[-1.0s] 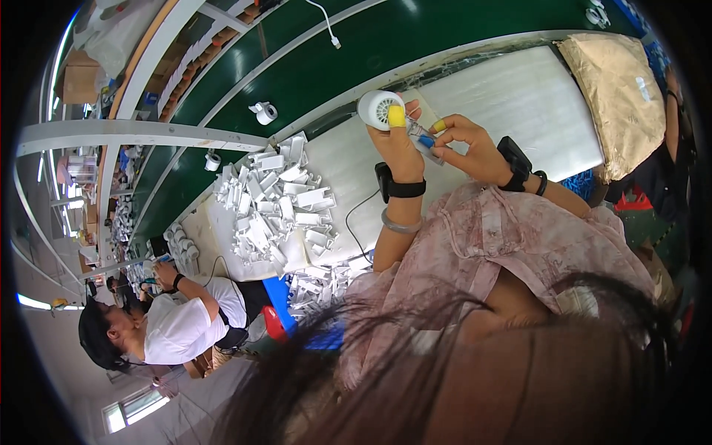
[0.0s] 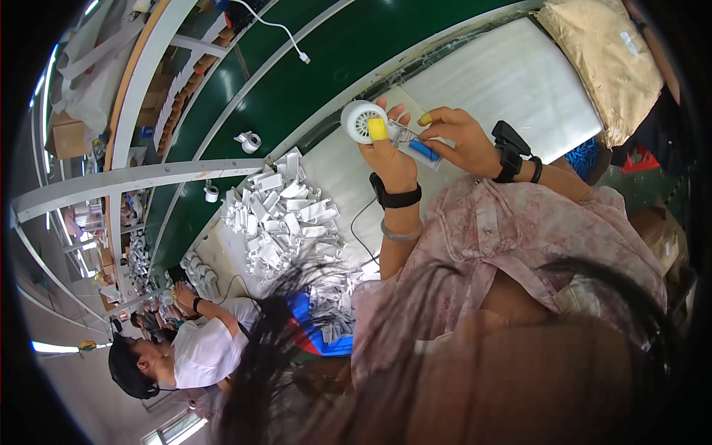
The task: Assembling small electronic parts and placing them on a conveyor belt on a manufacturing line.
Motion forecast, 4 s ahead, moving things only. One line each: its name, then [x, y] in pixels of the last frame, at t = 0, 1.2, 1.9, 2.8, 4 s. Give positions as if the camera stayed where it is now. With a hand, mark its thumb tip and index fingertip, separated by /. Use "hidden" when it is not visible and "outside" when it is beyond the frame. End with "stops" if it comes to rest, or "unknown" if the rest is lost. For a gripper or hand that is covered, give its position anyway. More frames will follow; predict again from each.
white handheld fan with exposed blue battery: [388, 132] [392, 135] [344, 180] [329, 253] [339, 242]
left hand: [373, 119]/[369, 107] [381, 121]/[372, 109] [320, 176]/[319, 161] [311, 254]/[304, 249] [321, 240]/[315, 233]
right hand: [431, 146]/[426, 138] [436, 147]/[423, 141] [429, 142]/[418, 141] [363, 237]/[355, 235] [377, 239]/[371, 233]

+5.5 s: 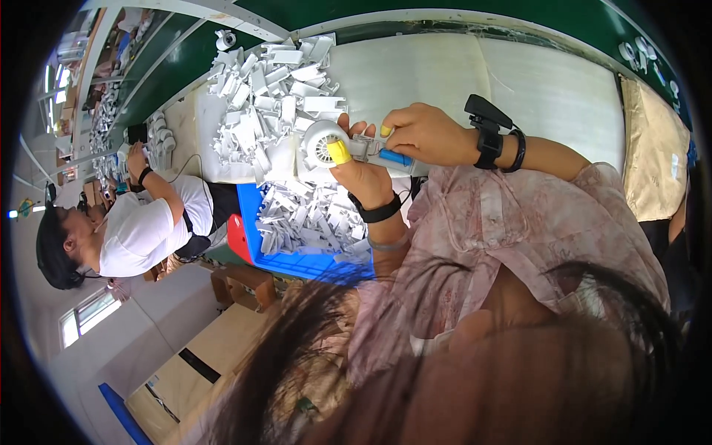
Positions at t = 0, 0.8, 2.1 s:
white handheld fan with exposed blue battery: [355, 150] [357, 148] [338, 172]
left hand: [330, 141]/[328, 123] [331, 138]/[333, 121] [316, 169]/[318, 152]
right hand: [397, 152]/[395, 151] [415, 157]/[391, 154] [336, 110]/[320, 95]

